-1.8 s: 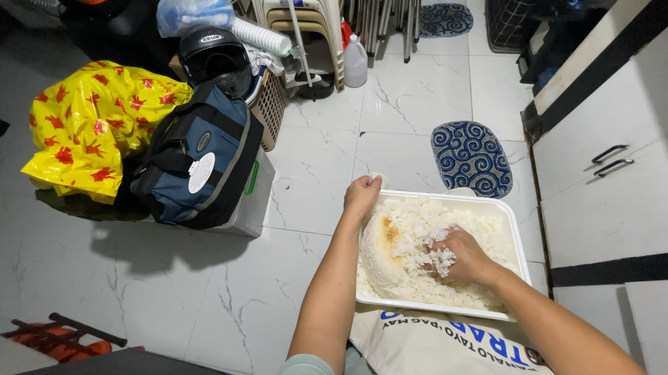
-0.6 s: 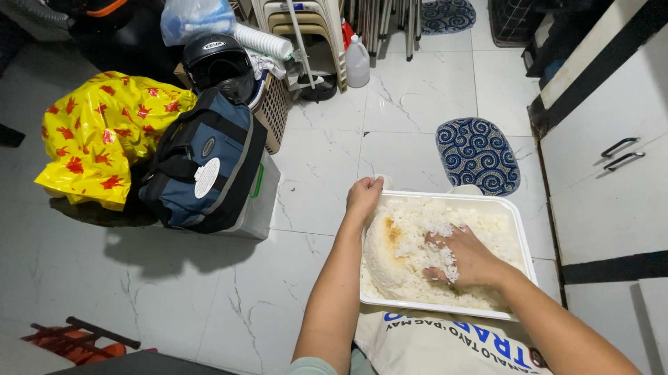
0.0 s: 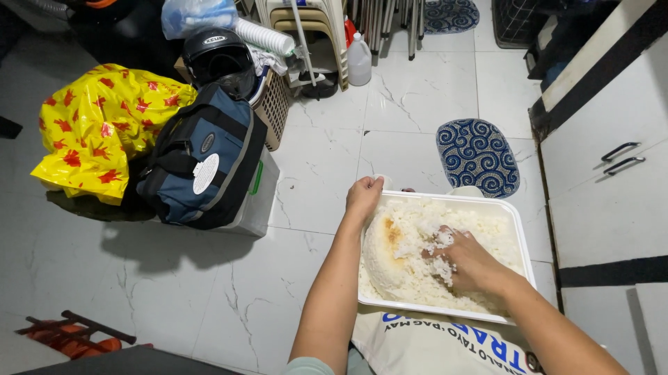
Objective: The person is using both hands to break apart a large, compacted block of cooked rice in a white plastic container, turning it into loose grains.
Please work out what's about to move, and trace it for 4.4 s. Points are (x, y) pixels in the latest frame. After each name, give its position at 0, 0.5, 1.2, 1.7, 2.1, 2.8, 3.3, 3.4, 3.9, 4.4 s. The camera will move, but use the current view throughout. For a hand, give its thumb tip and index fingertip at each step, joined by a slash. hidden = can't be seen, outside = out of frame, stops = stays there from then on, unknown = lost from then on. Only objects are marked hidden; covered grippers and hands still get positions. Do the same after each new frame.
right hand: (457, 278)/(435, 265) (445, 281)/(437, 258) (452, 281)/(437, 261) (450, 278)/(435, 261) (452, 275)/(438, 261) (441, 276)/(441, 271) (438, 271)/(439, 267) (441, 272)/(442, 266) (451, 268)/(441, 252) (441, 275)/(446, 268)

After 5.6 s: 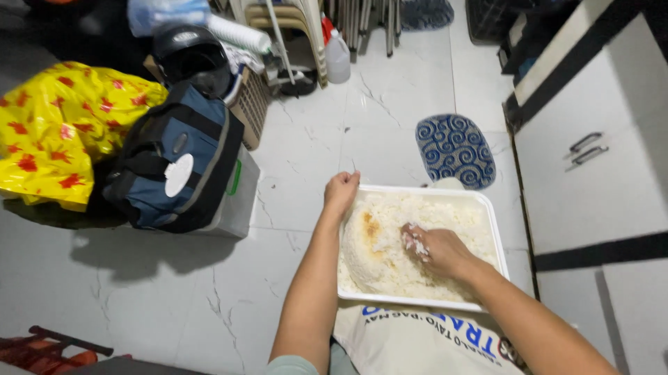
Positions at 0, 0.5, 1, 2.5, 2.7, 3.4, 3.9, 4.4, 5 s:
white plastic container: (421, 247) (413, 237) (411, 235) (411, 233) (413, 234) (422, 241) stops
block of cooked rice: (398, 247) (392, 238) (389, 238) (389, 235) (390, 236) (392, 244) stops
left hand: (358, 175)/(356, 188) (350, 168)/(349, 180) (347, 159)/(350, 180) (350, 163)/(345, 181) (353, 166)/(353, 180) (341, 159)/(362, 182) stops
right hand: (414, 250)/(409, 234) (420, 256)/(413, 245) (406, 233)/(395, 190) (421, 232)/(420, 229) (437, 249)/(416, 236) (410, 252)/(375, 231) (404, 256)/(369, 233) (395, 251)/(383, 239) (397, 252)/(382, 242)

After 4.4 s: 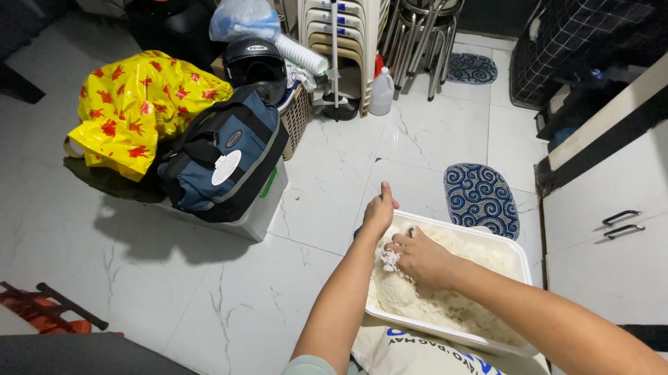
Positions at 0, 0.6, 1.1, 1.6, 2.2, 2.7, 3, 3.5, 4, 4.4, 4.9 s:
white plastic container: (451, 279) (451, 281) (449, 281) (447, 280) (448, 283) (447, 281) (447, 280) (445, 279) (439, 274) (437, 273) (443, 274)
left hand: (380, 182)/(398, 208) (381, 181)/(398, 209) (384, 183)/(397, 210) (383, 184)/(396, 211) (383, 186)/(395, 212) (383, 185)/(394, 211) (385, 186)/(394, 211) (386, 187)/(393, 210) (385, 185)/(389, 206) (383, 184)/(385, 206) (388, 184)/(391, 204)
right hand: (424, 282)/(412, 268) (425, 283)/(412, 271) (424, 281)/(410, 268) (426, 287)/(404, 262) (419, 281)/(408, 266) (420, 280)/(418, 274) (422, 284)/(427, 275) (433, 287)/(436, 274) (440, 285)/(436, 258) (453, 292)/(421, 252) (436, 305)/(422, 276)

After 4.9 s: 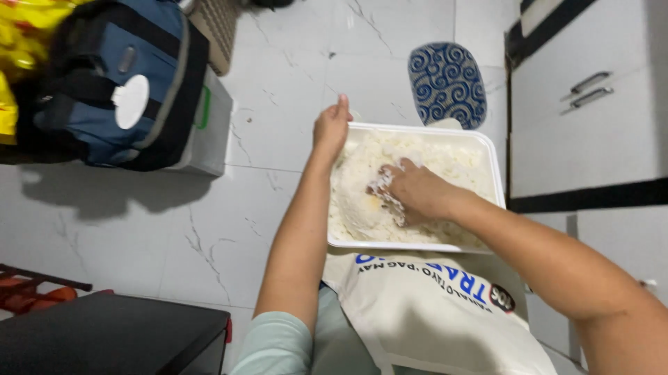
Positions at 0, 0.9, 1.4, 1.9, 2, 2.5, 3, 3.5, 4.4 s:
left hand: (344, 96)/(352, 120) (347, 105)/(354, 125) (351, 106)/(354, 125) (348, 104)/(353, 124) (347, 104)/(351, 124) (341, 102)/(344, 121) (337, 96)/(341, 118) (337, 100)/(340, 119) (347, 110)/(348, 125)
right hand: (410, 221)/(393, 194) (402, 201)/(410, 193) (404, 199)/(414, 193) (412, 195)/(406, 183) (412, 199)/(407, 186) (454, 209)/(419, 186) (407, 189)/(383, 185) (402, 191)/(395, 182) (410, 200)/(400, 182)

